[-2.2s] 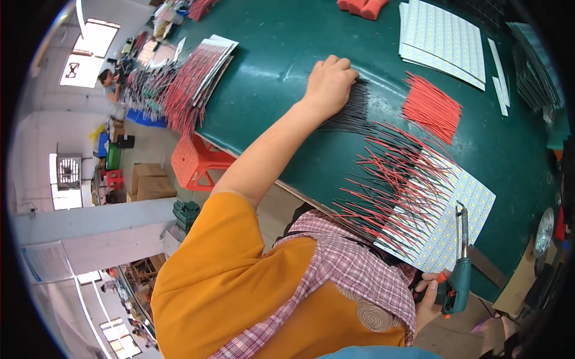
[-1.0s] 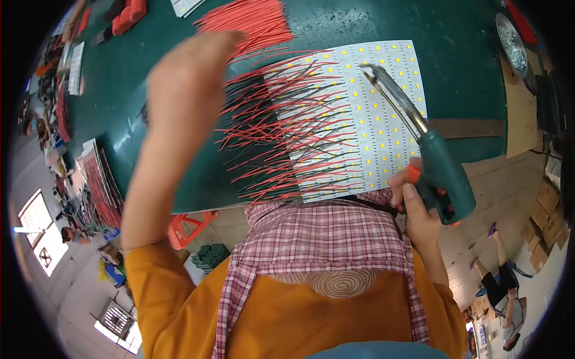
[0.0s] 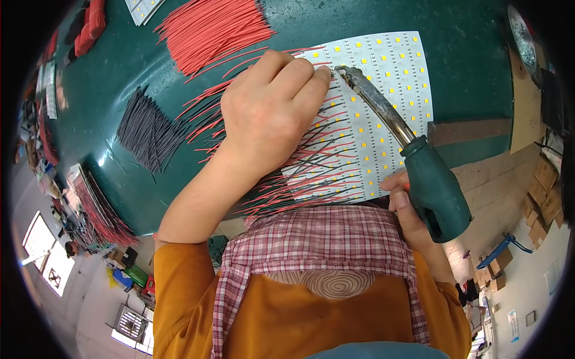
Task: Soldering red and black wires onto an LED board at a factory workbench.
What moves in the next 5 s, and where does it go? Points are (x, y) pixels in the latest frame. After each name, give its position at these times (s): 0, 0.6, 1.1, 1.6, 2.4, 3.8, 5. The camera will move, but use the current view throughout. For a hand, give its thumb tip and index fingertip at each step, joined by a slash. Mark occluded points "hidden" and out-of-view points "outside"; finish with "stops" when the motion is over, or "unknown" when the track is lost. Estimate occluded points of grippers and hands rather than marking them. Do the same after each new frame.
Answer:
green soldering gun: (418, 151) (425, 145) (420, 134) (412, 133) (437, 134) (438, 133) (423, 128)
small bunch of black wires: (330, 74) (331, 73) (323, 55) (325, 56) (213, 30) (342, 52) (343, 52)
left hand: (311, 88)/(321, 72) (310, 90)/(320, 74) (305, 69)/(313, 61) (304, 69)/(316, 58) (216, 44)/(226, 32) (321, 69)/(332, 58) (320, 62)/(334, 57)
right hand: (393, 192)/(387, 184) (394, 191)/(392, 178) (389, 185)/(387, 170) (389, 185)/(384, 172) (407, 180)/(409, 150) (409, 179)/(410, 154) (399, 180)/(396, 164)

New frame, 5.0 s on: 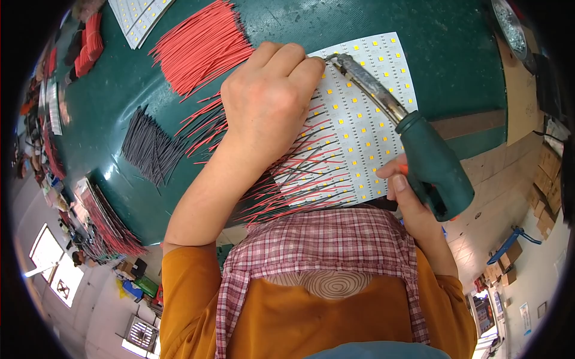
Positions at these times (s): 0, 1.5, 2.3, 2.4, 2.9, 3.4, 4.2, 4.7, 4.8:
green soldering gun: (411, 127) (425, 144) (426, 143) (433, 142) (418, 156) (418, 156) (427, 147) (427, 142) (426, 142)
small bunch of black wires: (324, 60) (317, 71) (328, 73) (330, 72) (337, 85) (337, 84) hidden hidden hidden
left hand: (304, 72)/(315, 66) (289, 88)/(304, 74) (311, 94)/(322, 79) (311, 94)/(322, 79) (316, 103)/(330, 91) (315, 104)/(330, 90) (199, 15)/(198, 2) (191, 3)/outside (189, 3)/outside
right hand: (391, 180)/(387, 165) (402, 191)/(400, 161) (397, 188)/(390, 176) (402, 187)/(393, 178) (397, 197)/(391, 187) (393, 199)/(391, 183) (404, 187)/(408, 164) (402, 183)/(404, 161) (401, 182)/(404, 158)

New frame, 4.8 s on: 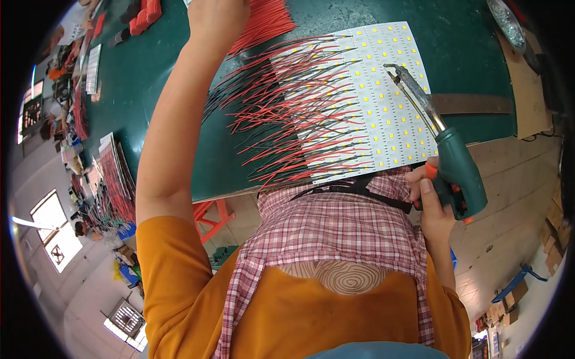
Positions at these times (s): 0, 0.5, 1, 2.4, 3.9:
green soldering gun: (447, 140) (445, 134) (435, 132) (440, 133) (443, 134)
small bunch of red wires: hidden outside outside (331, 60) (354, 68)
left hand: outside outside outside (307, 63)/(316, 54) (334, 75)/(333, 74)
right hand: (422, 180)/(426, 156) (420, 174)/(422, 152) (413, 172)/(412, 159) (414, 180)/(416, 151) (415, 180)/(415, 155)

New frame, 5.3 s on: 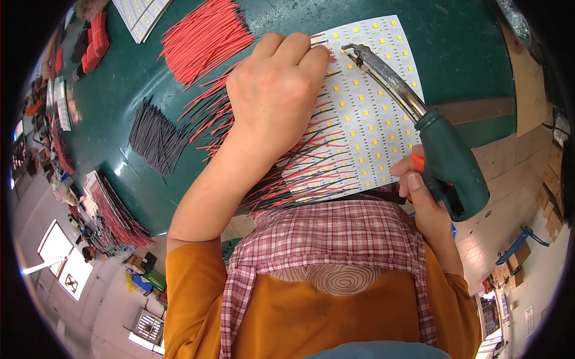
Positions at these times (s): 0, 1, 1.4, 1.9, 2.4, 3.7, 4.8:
green soldering gun: (431, 123) (438, 123) (426, 138) (424, 141) (434, 139) (423, 155) (422, 159)
small bunch of red wires: (331, 58) (285, 55) (333, 69) (334, 71) (333, 69) (334, 83) (331, 90)
left hand: (312, 69)/(316, 61) (262, 66)/(277, 52) (312, 77)/(324, 67) (311, 81)/(323, 70) (307, 79)/(319, 68) (312, 96)/(324, 83) (310, 103)/(323, 91)
right hand: (409, 176)/(409, 145) (411, 174)/(411, 143) (400, 183)/(398, 166) (398, 187)/(396, 174) (404, 186)/(402, 168) (399, 196)/(398, 169) (400, 196)/(398, 170)

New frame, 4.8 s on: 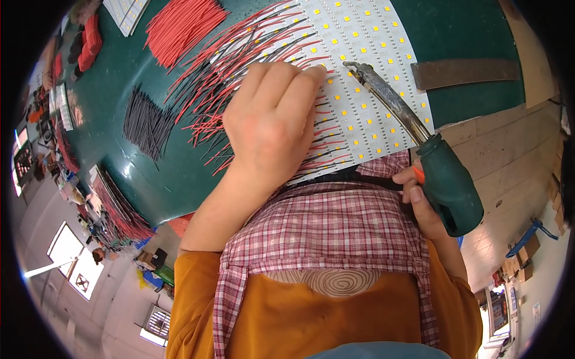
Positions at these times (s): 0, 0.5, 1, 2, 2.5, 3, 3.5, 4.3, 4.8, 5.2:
green soldering gun: (432, 148) (419, 149) (431, 152) (431, 148) (432, 140) (437, 138) (438, 138) (425, 154) (419, 153) (425, 157)
small bunch of red wires: hidden hidden hidden hidden hidden outside (225, 13) (337, 89) stops
left hand: (304, 88)/(317, 74) (312, 89)/(322, 76) (305, 91)/(317, 77) (315, 101)/(321, 84) outside outside outside (319, 99)/(326, 91) (326, 98)/(327, 95) (320, 100)/(326, 94)
right hand: (409, 190)/(406, 161) (403, 181)/(398, 169) (405, 190)/(403, 167) (407, 185)/(404, 169) (407, 180)/(406, 164) (411, 180)/(414, 149) (407, 181)/(411, 153) (401, 193)/(400, 171) (403, 186)/(400, 168) (403, 195)/(402, 167)

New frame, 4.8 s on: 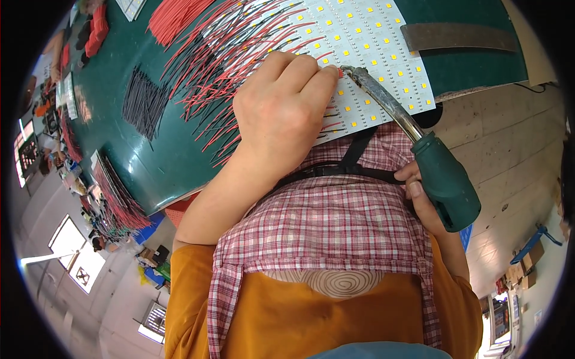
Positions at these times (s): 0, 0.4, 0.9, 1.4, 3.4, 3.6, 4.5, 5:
green soldering gun: (427, 145) (433, 148) (428, 156) (431, 157) (429, 179) (444, 172) (443, 134) (436, 122)
small bunch of red wires: (339, 73) (338, 73) (343, 86) (342, 84) (353, 107) (351, 104) hidden hidden
left hand: (326, 82)/(327, 77) (320, 84)/(326, 76) (319, 96)/(335, 87) (323, 97)/(332, 84) (330, 116)/(345, 109) (334, 117)/(341, 107) outside (141, 81)/(140, 75)
right hand: (410, 180)/(407, 161) (410, 190)/(410, 159) (406, 193)/(405, 176) (408, 192)/(406, 183) (408, 202)/(408, 192) (415, 204)/(413, 193) (421, 177)/(423, 150) (417, 167)/(418, 140)

